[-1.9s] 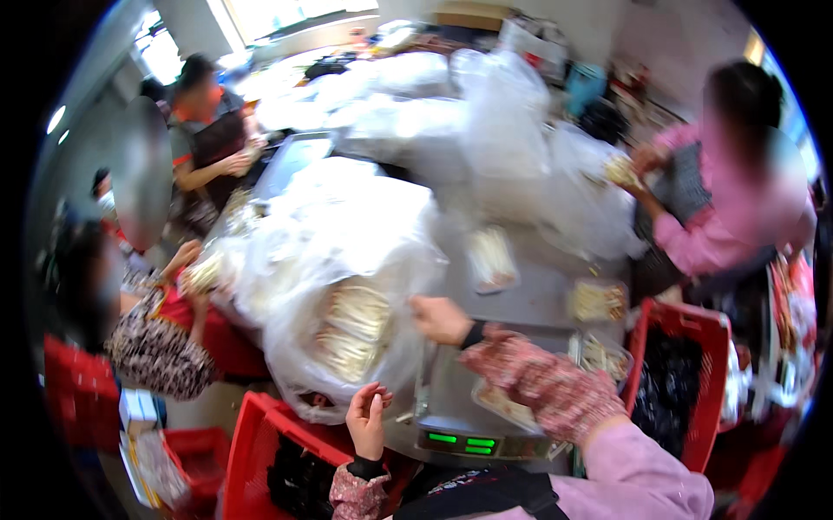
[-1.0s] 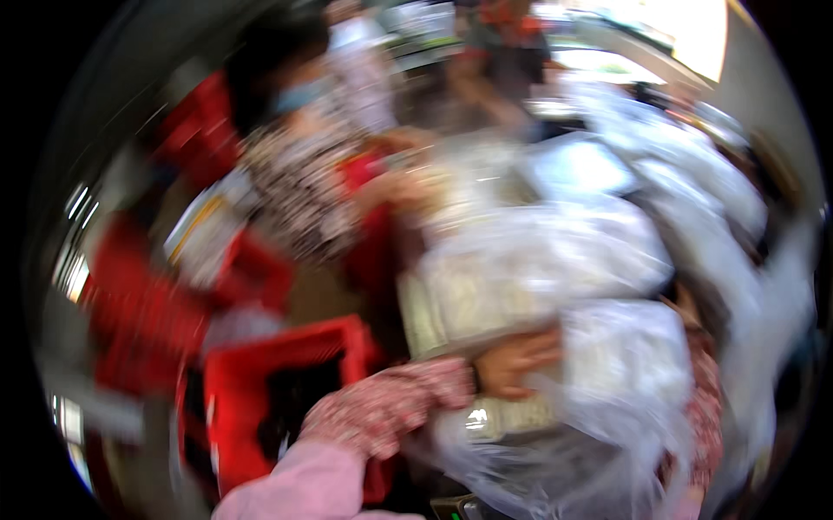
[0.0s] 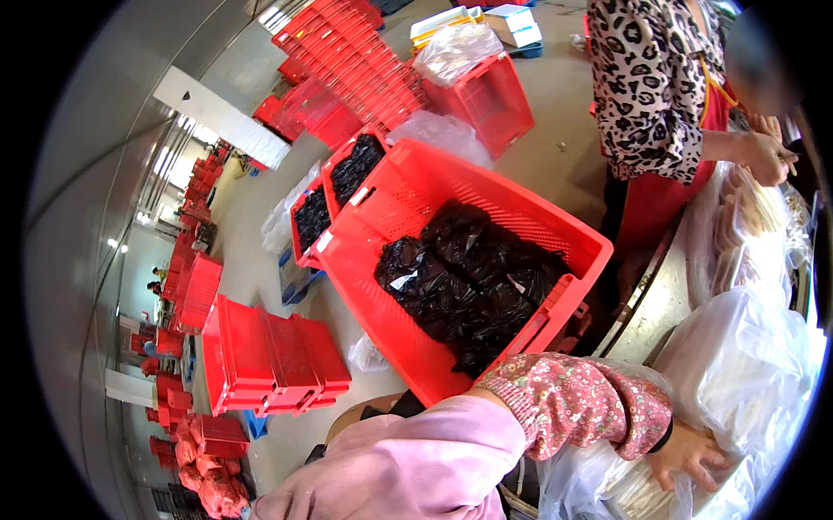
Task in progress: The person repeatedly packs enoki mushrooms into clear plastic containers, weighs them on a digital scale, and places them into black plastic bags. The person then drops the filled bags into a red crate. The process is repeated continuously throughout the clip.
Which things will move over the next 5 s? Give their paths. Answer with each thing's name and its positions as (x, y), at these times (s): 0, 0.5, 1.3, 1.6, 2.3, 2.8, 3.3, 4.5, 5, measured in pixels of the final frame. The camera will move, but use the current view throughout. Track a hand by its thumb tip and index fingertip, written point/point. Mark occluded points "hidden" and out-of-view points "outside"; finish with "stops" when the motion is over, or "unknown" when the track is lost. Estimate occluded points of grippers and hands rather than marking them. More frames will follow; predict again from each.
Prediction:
single black plastic bag: hidden hidden hidden hidden outside outside outside (416, 515) outside
large translucent bag of mushroom containers: (644, 481) (646, 500) (641, 492) stops
left hand: (663, 492)/(706, 491) (662, 487)/(712, 487) outside outside outside outside (485, 513)/(507, 511) (432, 509)/(428, 502) outside

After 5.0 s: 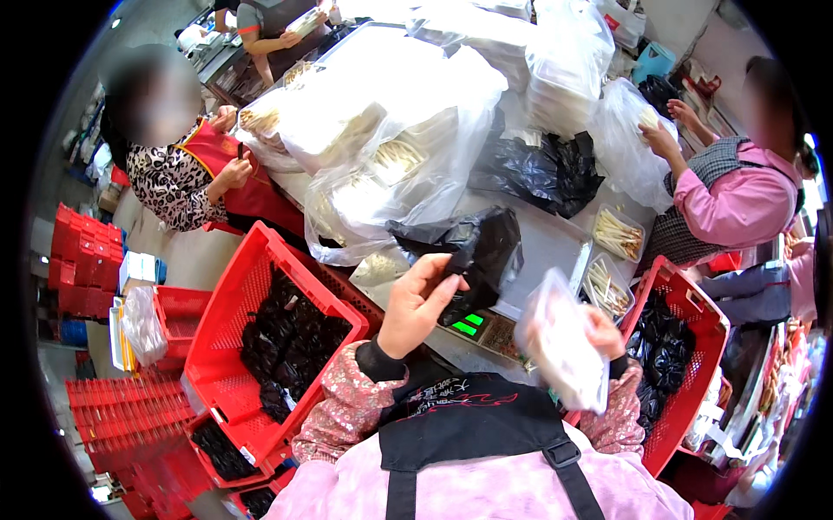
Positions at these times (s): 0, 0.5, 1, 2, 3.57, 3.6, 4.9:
single black plastic bag: (469, 257) (484, 259) (489, 255) (513, 260) (505, 273) (494, 280) (257, 362)
left hand: (452, 280)/(457, 265) (501, 346)/(511, 326) (469, 254)/(486, 241) (533, 246)/(540, 243) (523, 328)/(525, 313) (513, 323)/(513, 304) (275, 368)/(255, 370)
right hand: (583, 329)/(563, 311) (511, 286)/(507, 282) (597, 243)/(591, 246) (585, 240)/(565, 241) (566, 242)/(566, 220) (560, 250)/(557, 229) (369, 311)/(369, 298)

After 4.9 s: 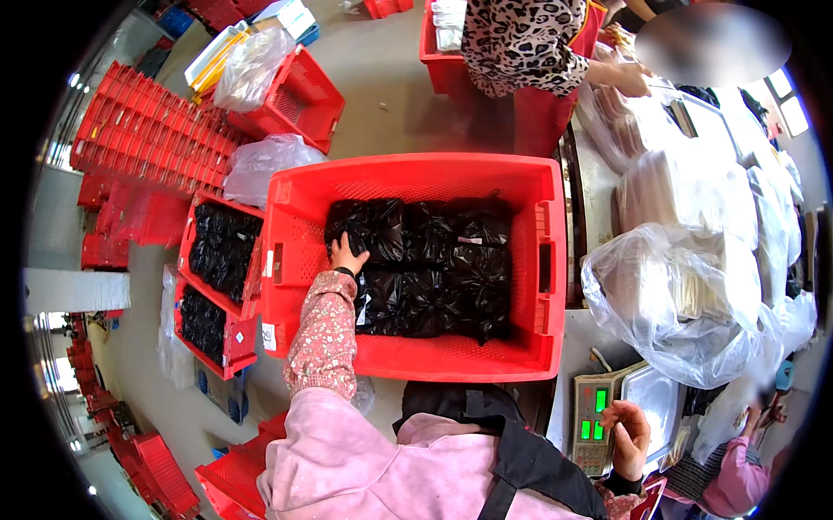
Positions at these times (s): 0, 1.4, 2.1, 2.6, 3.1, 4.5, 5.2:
clear plastic container of mushrooms: hidden (671, 283) (663, 416) (653, 439) (634, 449) (612, 483) (596, 478)
clear plastic lid: hidden (670, 279) (652, 401) (643, 426) (622, 434) (604, 467) (618, 495)
left hand: (368, 254)/(343, 232) (609, 383)/(626, 353) (658, 415)/(662, 381) (658, 409)/(663, 404) (649, 423)/(663, 427) (633, 439)/(639, 441) (622, 433)/(636, 442)
right hand: (616, 425)/(614, 403) (683, 296)/(677, 305) (649, 466)/(641, 469) (649, 469)/(660, 441) (687, 468)/(679, 456) (664, 447)/(664, 451) (656, 496)/(662, 491)

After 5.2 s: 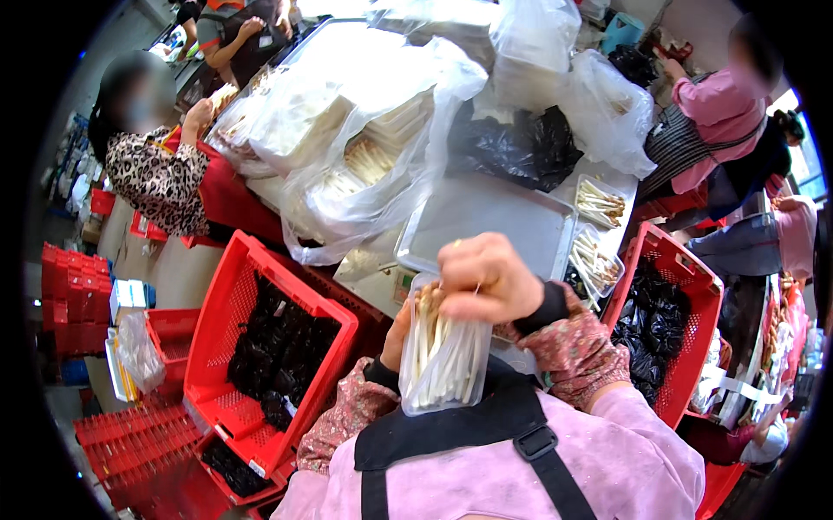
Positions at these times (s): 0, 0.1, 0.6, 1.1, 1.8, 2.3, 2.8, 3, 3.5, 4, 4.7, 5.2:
clear plastic container of mushrooms: (445, 346) (444, 343) (445, 346) (423, 328) (450, 249) (455, 255) (453, 256) (455, 257) (451, 257) stops
clear plastic lid: (450, 343) (446, 341) (450, 350) (492, 392) (512, 235) stops
left hand: (396, 298)/(433, 282) (398, 297)/(438, 286) (403, 310)/(451, 281) (386, 288)/(421, 269) (426, 239)/(429, 230) (467, 253)/(475, 239) (471, 257)/(471, 250) (472, 254)/(471, 249) (460, 258)/(465, 250) (465, 262)/(467, 254) (462, 268)/(464, 254) (457, 264)/(465, 256)
right hand: (434, 309)/(466, 289) (441, 288)/(463, 278) (450, 308)/(480, 291) (547, 412)/(541, 350) (506, 197)/(512, 181) (538, 345)/(543, 355) (529, 339)/(539, 348) (526, 343)/(535, 351) (546, 351)/(558, 353) (553, 360)/(569, 355) stops

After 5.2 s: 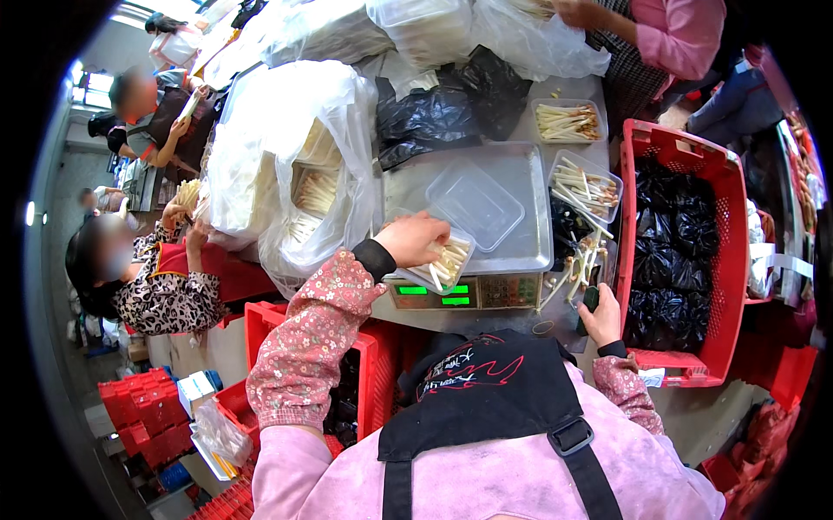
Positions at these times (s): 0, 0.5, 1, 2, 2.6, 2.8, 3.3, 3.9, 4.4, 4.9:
clear plastic container of mushrooms: (429, 253) (429, 255) (426, 251) (426, 249) (423, 248) (422, 248) (424, 241) (429, 242) (429, 242) (402, 263)
green-handled knife: (591, 296) (587, 296) (568, 284) (472, 224) (509, 232) (519, 250) (581, 285) (567, 306) stops
left hand: (436, 255)/(441, 243) (443, 245)/(447, 239) (429, 236)/(442, 220) (439, 224)/(444, 220) (449, 247)/(454, 237) (453, 247)/(450, 236) (460, 263)/(454, 233) (410, 253)/(401, 229) (400, 264)/(396, 258) (389, 266)/(397, 250)
right hand: (582, 305)/(596, 292) (580, 302)/(594, 287) (562, 296)/(568, 273) (484, 241)/(486, 226) (514, 248)/(515, 230) (524, 265)/(523, 246) (575, 291)/(579, 281) (556, 252)/(564, 234) (459, 214)/(459, 204) (431, 254)/(442, 247)

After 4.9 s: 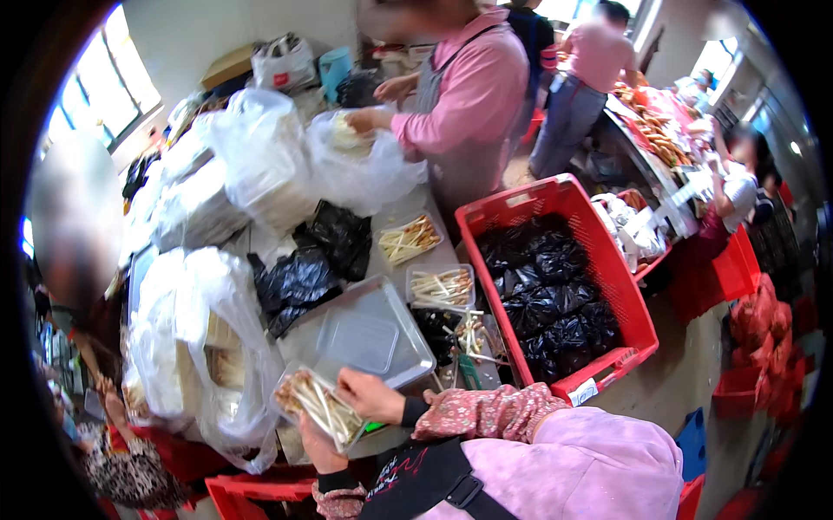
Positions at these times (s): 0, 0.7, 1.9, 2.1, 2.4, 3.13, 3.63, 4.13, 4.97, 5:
clear plastic container of mushrooms: (319, 407) (377, 422) (320, 418) (321, 421) (325, 414) (352, 421) (376, 432) (369, 439) stops
clear plastic lid: (357, 346) (357, 346) (363, 337) (376, 338) (378, 342) (348, 418) (374, 432) (367, 439) stops
left hand: (309, 413)/(311, 398) (384, 448)/(352, 419) (319, 440)/(315, 413) (322, 440)/(317, 414) (327, 435)/(306, 410) (331, 429)/(320, 407) (345, 437)/(339, 408) (341, 436)/(327, 409) (343, 436)/(321, 396) (341, 435)/(321, 397)
right hand: (337, 393)/(344, 384) (396, 449)/(384, 390) (383, 352)/(364, 313) (388, 345)/(385, 303) (384, 328)/(372, 318) (360, 392)/(345, 373) (339, 386)/(341, 384) (351, 383)/(344, 393) (340, 389)/(326, 385) (340, 391)/(326, 386)

